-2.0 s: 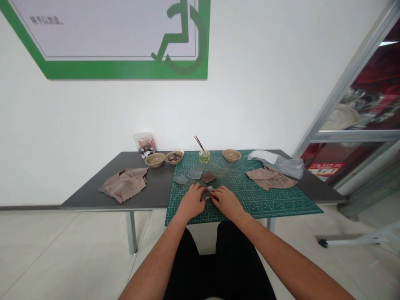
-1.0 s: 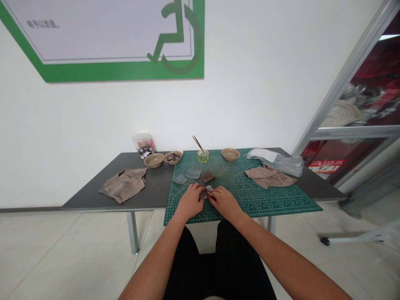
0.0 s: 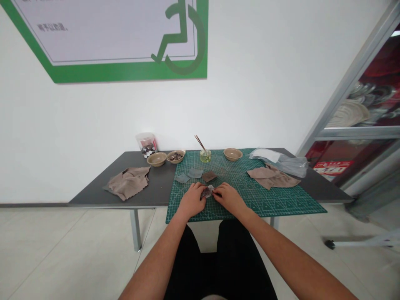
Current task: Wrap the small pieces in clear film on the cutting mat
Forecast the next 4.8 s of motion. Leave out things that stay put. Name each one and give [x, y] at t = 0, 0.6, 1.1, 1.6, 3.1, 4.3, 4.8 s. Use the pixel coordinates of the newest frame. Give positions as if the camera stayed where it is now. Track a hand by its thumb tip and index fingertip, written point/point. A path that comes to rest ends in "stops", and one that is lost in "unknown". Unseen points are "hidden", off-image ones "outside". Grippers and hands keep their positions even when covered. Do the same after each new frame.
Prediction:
small grey-brown sheet: [209, 191] [210, 192] [209, 190] [230, 180] [235, 177] stops
small brown sheet with grey back: [209, 176] [209, 176] [209, 176] [209, 176] [208, 173] [212, 186] [212, 185]
small dark brown piece: hidden hidden [193, 184] [194, 186] [196, 185] [201, 186] [202, 187]
left hand: [204, 197]/[210, 189] [208, 195]/[212, 193] [195, 182]/[198, 184] [201, 185]/[198, 183] [200, 187]/[200, 185] [205, 189]/[204, 187] [206, 190]/[204, 188]
right hand: [212, 195]/[212, 197] [210, 194]/[210, 182] [211, 194]/[213, 189] [229, 183]/[229, 183] [212, 177]/[208, 176] [208, 186]/[210, 183] [208, 186]/[210, 181]

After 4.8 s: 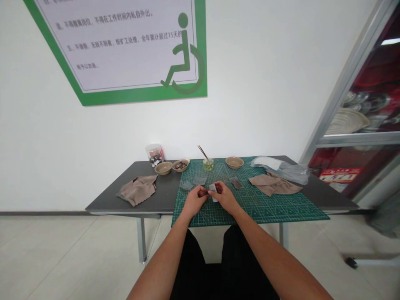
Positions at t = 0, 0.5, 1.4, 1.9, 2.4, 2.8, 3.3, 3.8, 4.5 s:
right hand: [210, 192]/[212, 187] [209, 193]/[210, 192] [209, 192]/[208, 193] [210, 193]/[209, 195] [209, 193]/[208, 195] [210, 193]/[209, 192] [211, 196]/[202, 189] stops

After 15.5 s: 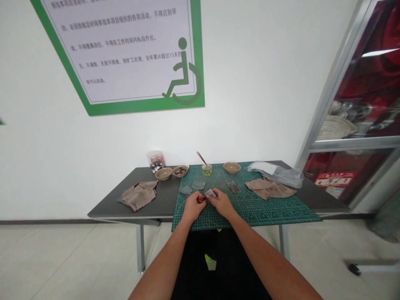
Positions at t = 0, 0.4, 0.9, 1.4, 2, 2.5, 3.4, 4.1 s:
left hand: [205, 202]/[204, 201] [205, 201]/[204, 199] [206, 201]/[204, 201] [206, 202]/[204, 192] [206, 204]/[205, 197] [207, 203]/[205, 196] [206, 201]/[206, 199] [205, 200]/[205, 199]

